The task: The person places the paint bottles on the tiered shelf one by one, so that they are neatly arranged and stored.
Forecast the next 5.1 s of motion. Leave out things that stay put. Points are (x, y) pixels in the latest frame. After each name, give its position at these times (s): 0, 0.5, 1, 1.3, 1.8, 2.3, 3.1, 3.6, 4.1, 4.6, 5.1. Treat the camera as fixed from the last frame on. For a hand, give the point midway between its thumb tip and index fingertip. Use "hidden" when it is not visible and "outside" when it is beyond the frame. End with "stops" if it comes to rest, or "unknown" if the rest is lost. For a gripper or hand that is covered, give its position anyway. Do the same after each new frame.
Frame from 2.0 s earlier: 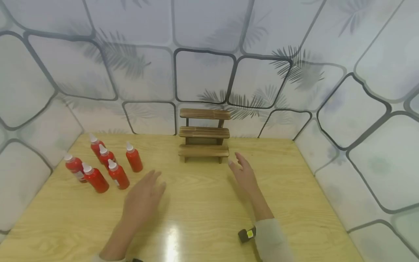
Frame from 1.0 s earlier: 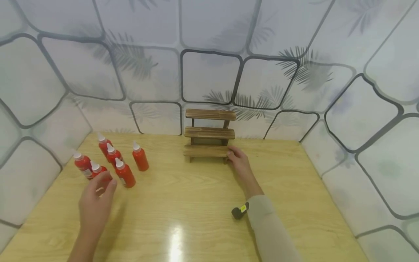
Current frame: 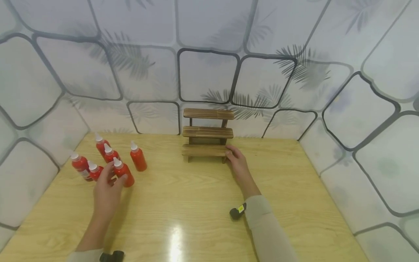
red paint bottle with white cap: (124, 173) (125, 173) (142, 166) (159, 155) (177, 130) (184, 108) (191, 101) stops
left hand: (122, 165) (123, 165) (141, 156) (158, 144) (175, 120) (182, 97) (190, 90) (183, 91) (163, 110) (140, 131) (134, 143)

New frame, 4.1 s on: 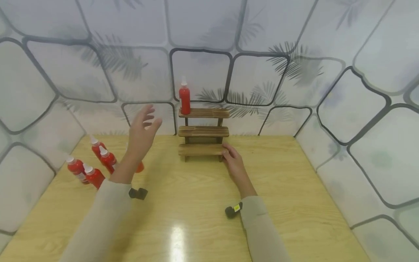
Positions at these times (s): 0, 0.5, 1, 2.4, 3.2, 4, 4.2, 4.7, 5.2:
red paint bottle with white cap: (139, 167) (139, 167) (139, 167) (138, 158) (178, 139) (205, 102) stops
left hand: (158, 111) (134, 132) (129, 145) (134, 147) (177, 129) (205, 90) (206, 87) stops

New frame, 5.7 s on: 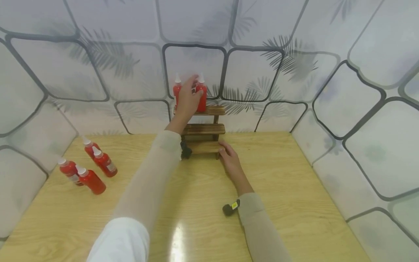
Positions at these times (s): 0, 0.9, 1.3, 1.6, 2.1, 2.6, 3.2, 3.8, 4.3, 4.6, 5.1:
red paint bottle with white cap: (92, 180) (92, 180) (92, 180) (92, 180) (92, 180) (89, 180) (90, 180) (110, 177) (142, 172) (165, 162) (191, 143)
left hand: (201, 83) (168, 115) (127, 145) (95, 157) (78, 166) (86, 170) (85, 171) (107, 167) (142, 160) (165, 152) (192, 134)

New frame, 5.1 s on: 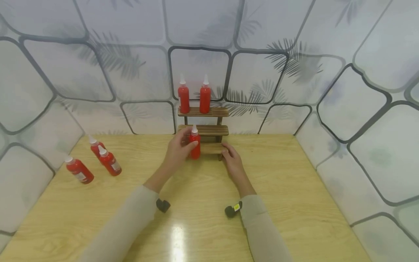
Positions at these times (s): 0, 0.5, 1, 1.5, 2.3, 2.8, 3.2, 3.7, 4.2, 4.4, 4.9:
red paint bottle with white cap: (195, 144) (215, 122) (226, 104) (225, 102) stops
left hand: (196, 135) (216, 112) (227, 95) (226, 91) (227, 89) (227, 84) (231, 86) (220, 110) (176, 135) (155, 138) (102, 144)

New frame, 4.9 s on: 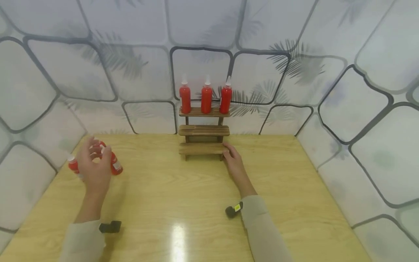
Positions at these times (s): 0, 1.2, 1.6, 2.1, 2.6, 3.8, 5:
red paint bottle with white cap: (114, 164) (115, 160) (118, 159) (139, 153) (163, 146) (186, 117) (185, 118)
left hand: (104, 141) (112, 152) (116, 150) (136, 144) (162, 136) (186, 110) (163, 127)

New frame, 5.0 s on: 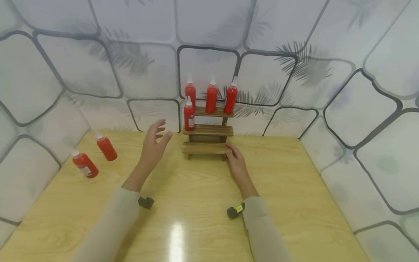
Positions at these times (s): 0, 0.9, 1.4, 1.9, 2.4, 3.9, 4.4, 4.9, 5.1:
red paint bottle with white cap: (85, 164) (85, 164) (85, 164) (86, 163) (87, 163) (148, 154) (178, 150) (196, 140) (203, 131)
left hand: (168, 126) (79, 149) (74, 154) (82, 153) (82, 153) (146, 143) (176, 140) (197, 130) (205, 122)

